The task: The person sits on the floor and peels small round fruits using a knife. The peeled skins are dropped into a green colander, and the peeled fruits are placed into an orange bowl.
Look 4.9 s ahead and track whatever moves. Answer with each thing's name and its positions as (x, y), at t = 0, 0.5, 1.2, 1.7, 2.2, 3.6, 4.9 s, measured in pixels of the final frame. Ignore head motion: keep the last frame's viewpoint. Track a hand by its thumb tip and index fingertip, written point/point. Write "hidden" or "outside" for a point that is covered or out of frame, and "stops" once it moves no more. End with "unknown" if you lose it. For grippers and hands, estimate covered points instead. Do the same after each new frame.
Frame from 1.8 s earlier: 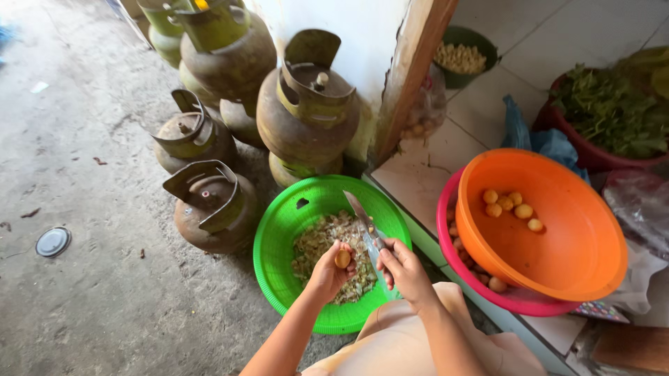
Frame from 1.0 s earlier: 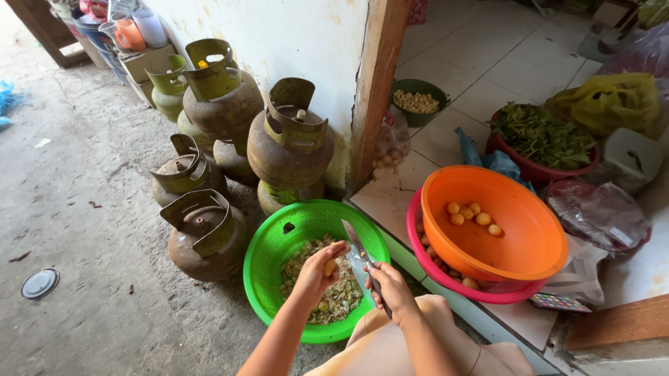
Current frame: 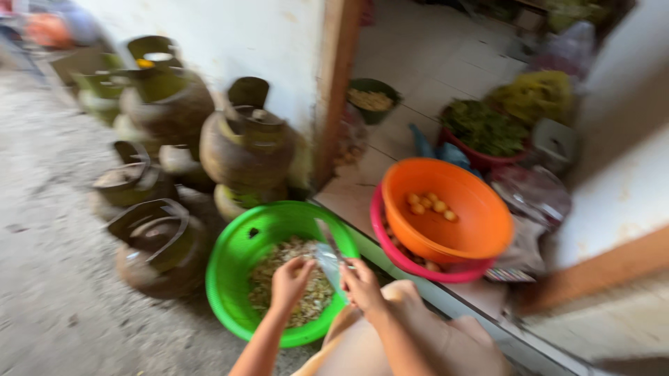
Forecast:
kitchen knife: (336, 249) (341, 261) (295, 248) (292, 271) (288, 268) (298, 263) (298, 261)
small round yellow-brown fruit: hidden hidden (289, 278) (286, 272) (288, 268) (293, 267) (294, 265)
left hand: (312, 264)/(309, 268) (286, 305)/(278, 307) (285, 282)/(287, 270) (288, 274)/(287, 261) (286, 271)/(292, 258) (297, 267)/(299, 260) (296, 265)/(297, 258)
right hand: (344, 268)/(340, 266) (349, 267)/(344, 276) (313, 263)/(299, 261) (305, 285)/(297, 265) (303, 283)/(295, 264) (311, 277)/(305, 259) (310, 275)/(305, 260)

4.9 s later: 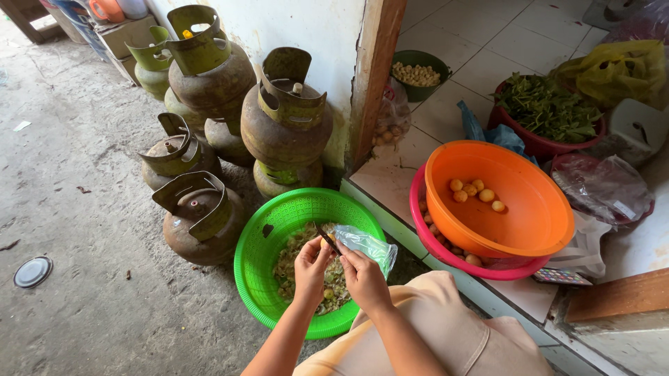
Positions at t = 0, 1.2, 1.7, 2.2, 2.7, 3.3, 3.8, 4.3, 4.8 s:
kitchen knife: (329, 241) (357, 234) (331, 243) (328, 244) (336, 239) (333, 240) (332, 243) (326, 246) (337, 243)
small round yellow-brown fruit: (325, 244) (346, 251) (329, 247) (327, 248) (333, 248) (330, 245) (332, 249) (324, 248) (333, 252)
left hand: (327, 245)/(328, 237) (343, 256)/(347, 243) (324, 245)/(328, 236) (325, 246)/(329, 239) (330, 251)/(333, 237) (328, 247)/(331, 234) (331, 249)/(334, 241) (325, 250)/(324, 236) (335, 256)/(334, 240)
right hand: (341, 257)/(337, 241) (361, 246)/(359, 235) (342, 256)/(337, 239) (339, 259)/(335, 242) (349, 256)/(344, 242) (346, 256)/(340, 240) (344, 258)/(340, 242) (339, 262)/(333, 245) (345, 254)/(341, 239)

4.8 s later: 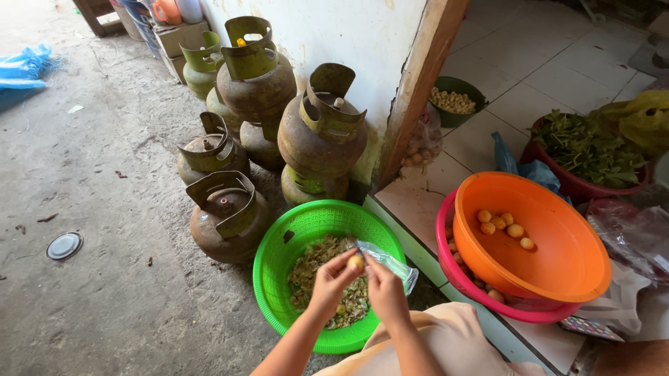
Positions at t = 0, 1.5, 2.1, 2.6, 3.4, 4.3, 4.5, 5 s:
kitchen knife: (362, 254) (352, 253) (359, 252) (343, 255) (345, 253) (360, 252) (349, 254) (361, 255)
small round yellow-brown fruit: (355, 263) (348, 257) (340, 255) (344, 253) (343, 255) (356, 265) (345, 256) (351, 262)
left hand: (357, 267)/(357, 251) (351, 262)/(348, 247) (338, 257)/(339, 244) (344, 258)/(344, 247) (345, 258)/(346, 243) (354, 267)/(357, 254) (345, 258)/(347, 243) (350, 265)/(354, 251)
right hand: (368, 266)/(365, 251) (363, 272)/(360, 254) (366, 270)/(364, 247) (355, 274)/(352, 253) (358, 275)/(353, 255) (368, 268)/(364, 251) (361, 274)/(357, 255) (368, 271)/(365, 252)

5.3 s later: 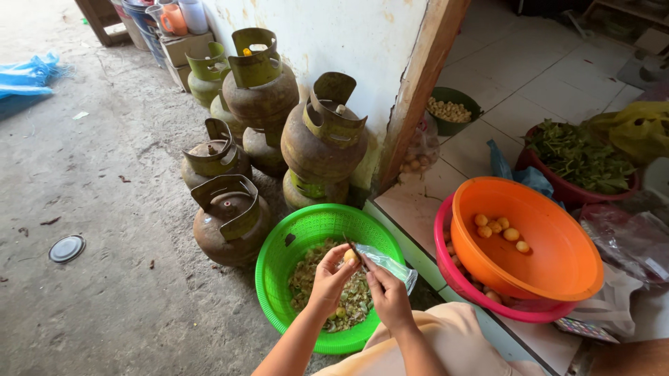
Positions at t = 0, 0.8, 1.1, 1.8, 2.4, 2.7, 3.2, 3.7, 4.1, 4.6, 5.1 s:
kitchen knife: (356, 254) (378, 242) (351, 259) (351, 256) (350, 258) (351, 257) (352, 256) (353, 256) (361, 256) (346, 258) (360, 252)
left hand: (352, 260)/(351, 245) (348, 254)/(350, 241) (340, 252)/(347, 248) (346, 256)/(348, 254) (343, 255)/(349, 255) (344, 257)/(353, 255) (345, 256)/(357, 253) (347, 258)/(358, 253) (347, 261)/(352, 254) (344, 258)/(343, 256) (355, 266)/(356, 260)
right hand: (369, 274)/(364, 256) (382, 272)/(378, 247) (362, 276)/(358, 256) (361, 275)/(359, 254) (362, 278)/(357, 257) (362, 277)/(359, 257) (365, 275)/(361, 256) (365, 274)/(361, 256) (372, 273)/(369, 256) (359, 279)/(354, 258) (369, 268)/(366, 251)

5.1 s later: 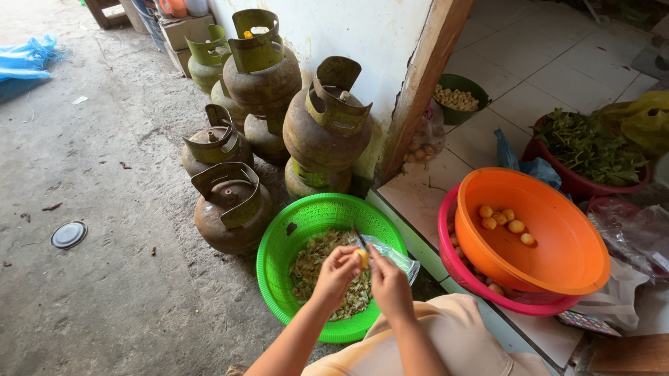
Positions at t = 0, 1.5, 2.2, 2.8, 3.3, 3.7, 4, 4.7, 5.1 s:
kitchen knife: (363, 242) (352, 250) (366, 243) (352, 249) (359, 246) (364, 244) (356, 248) (359, 247) (363, 243)
small round yellow-brown fruit: (361, 257) (351, 244) (362, 255) (354, 246) (357, 252) stops
left hand: (357, 256)/(358, 250) (345, 247)/(349, 237) (358, 255)/(364, 246) (347, 247)/(355, 243) (355, 252)/(360, 245) (358, 254)/(362, 243) (355, 252)/(357, 238) (355, 253)/(358, 242) (354, 252)/(360, 243)

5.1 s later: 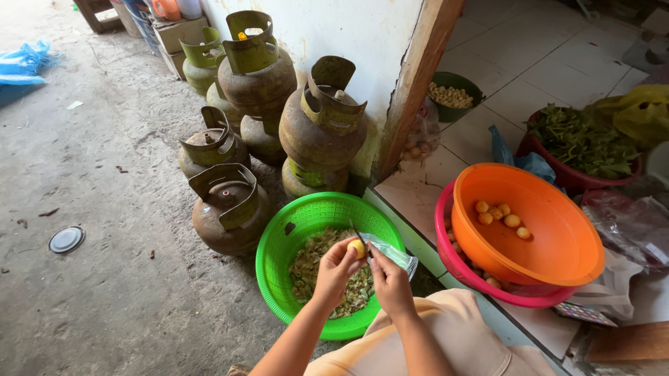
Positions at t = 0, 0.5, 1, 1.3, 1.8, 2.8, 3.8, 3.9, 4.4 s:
kitchen knife: (362, 240) (355, 245) (354, 246) (349, 249) (355, 245) (351, 247) (353, 245) (353, 244) (369, 241)
right hand: (373, 259)/(370, 242) (368, 263)/(364, 245) (366, 267)/(362, 248) (361, 269)/(357, 248) (366, 263)/(363, 244) (364, 266)/(360, 244) (366, 264)/(362, 245) (365, 264)/(362, 245) (376, 257)/(373, 242)

